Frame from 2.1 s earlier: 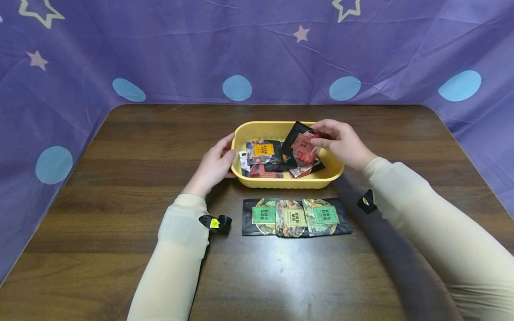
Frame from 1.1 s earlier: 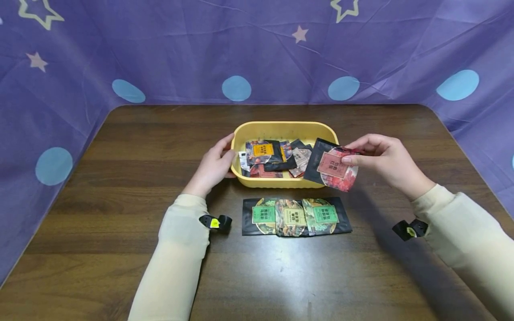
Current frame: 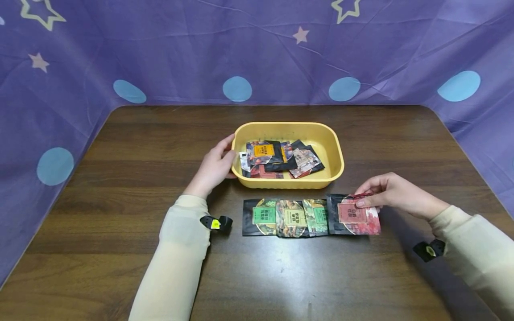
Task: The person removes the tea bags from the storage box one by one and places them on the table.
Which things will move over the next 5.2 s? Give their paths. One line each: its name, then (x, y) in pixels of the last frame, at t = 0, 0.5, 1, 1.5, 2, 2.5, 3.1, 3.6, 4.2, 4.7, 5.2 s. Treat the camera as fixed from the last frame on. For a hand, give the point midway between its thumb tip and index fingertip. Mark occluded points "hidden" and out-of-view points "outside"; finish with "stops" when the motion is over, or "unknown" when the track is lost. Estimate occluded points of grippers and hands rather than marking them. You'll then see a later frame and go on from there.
right hand: (350, 201) (346, 206) (346, 209) (349, 206) (348, 201) (338, 187) (318, 161) (303, 158) (299, 161) stops

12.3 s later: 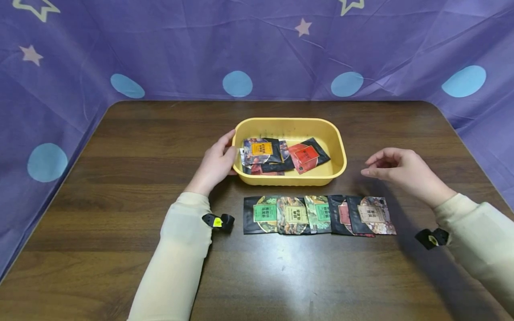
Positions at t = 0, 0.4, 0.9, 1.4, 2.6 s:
right hand: (359, 168) (348, 158) (329, 145) (315, 149) (301, 153)

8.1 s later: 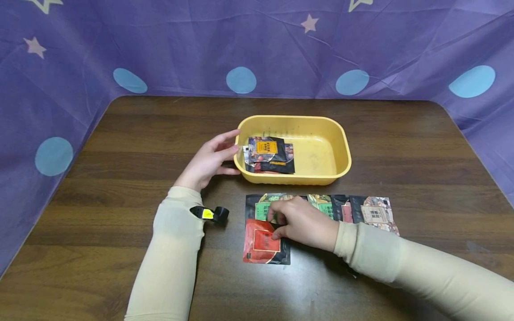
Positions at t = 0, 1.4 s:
right hand: (265, 231) (268, 188)

